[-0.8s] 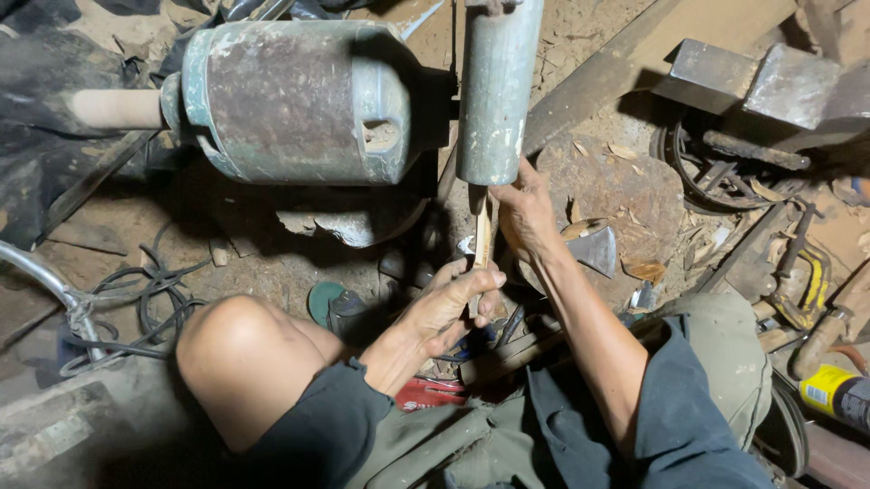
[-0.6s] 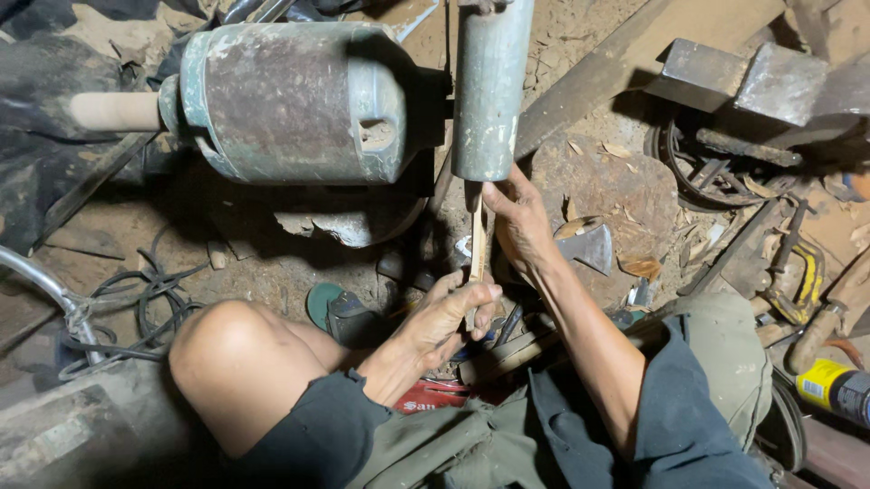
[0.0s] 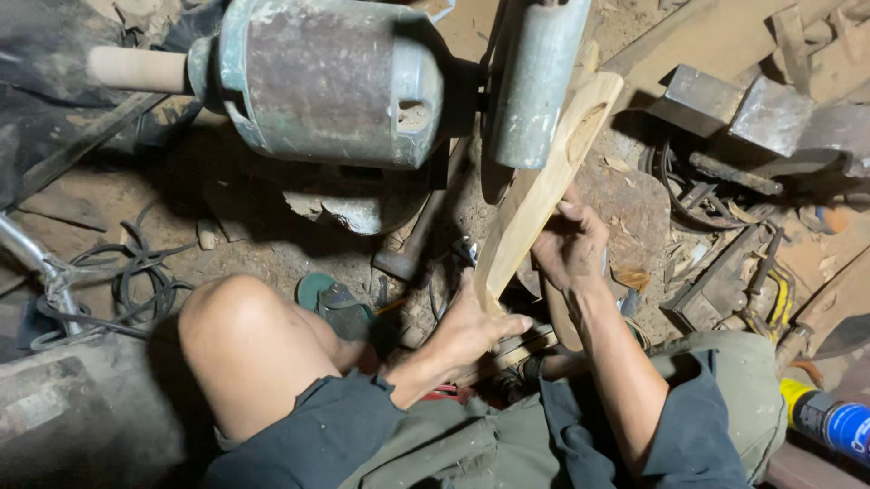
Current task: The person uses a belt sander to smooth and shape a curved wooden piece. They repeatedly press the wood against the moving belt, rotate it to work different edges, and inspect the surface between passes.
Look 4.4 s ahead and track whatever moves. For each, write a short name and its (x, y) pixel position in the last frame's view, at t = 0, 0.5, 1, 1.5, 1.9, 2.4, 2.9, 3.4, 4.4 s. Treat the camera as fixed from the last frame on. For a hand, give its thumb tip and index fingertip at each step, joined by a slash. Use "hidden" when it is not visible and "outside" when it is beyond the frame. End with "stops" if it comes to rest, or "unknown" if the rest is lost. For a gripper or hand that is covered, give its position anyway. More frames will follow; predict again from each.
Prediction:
curved pale wooden piece: (540, 190) (515, 200) (504, 201) (494, 216) (494, 225) (539, 194) (520, 204) (500, 221) (491, 250)
left hand: (528, 319)/(497, 261) (529, 251)/(522, 229) (516, 228)/(513, 227) (511, 247)/(501, 244) (509, 269)/(499, 259) (524, 310)/(496, 272) (519, 265)/(506, 233) (512, 258)/(507, 246) (500, 313)/(494, 298)
right hand: (565, 205)/(543, 161) (537, 146)/(532, 118) (520, 132)/(518, 112) (510, 154)/(510, 129) (508, 180)/(513, 140) (566, 190)/(542, 160) (551, 145)/(545, 107) (513, 152)/(517, 120) (502, 198)/(503, 174)

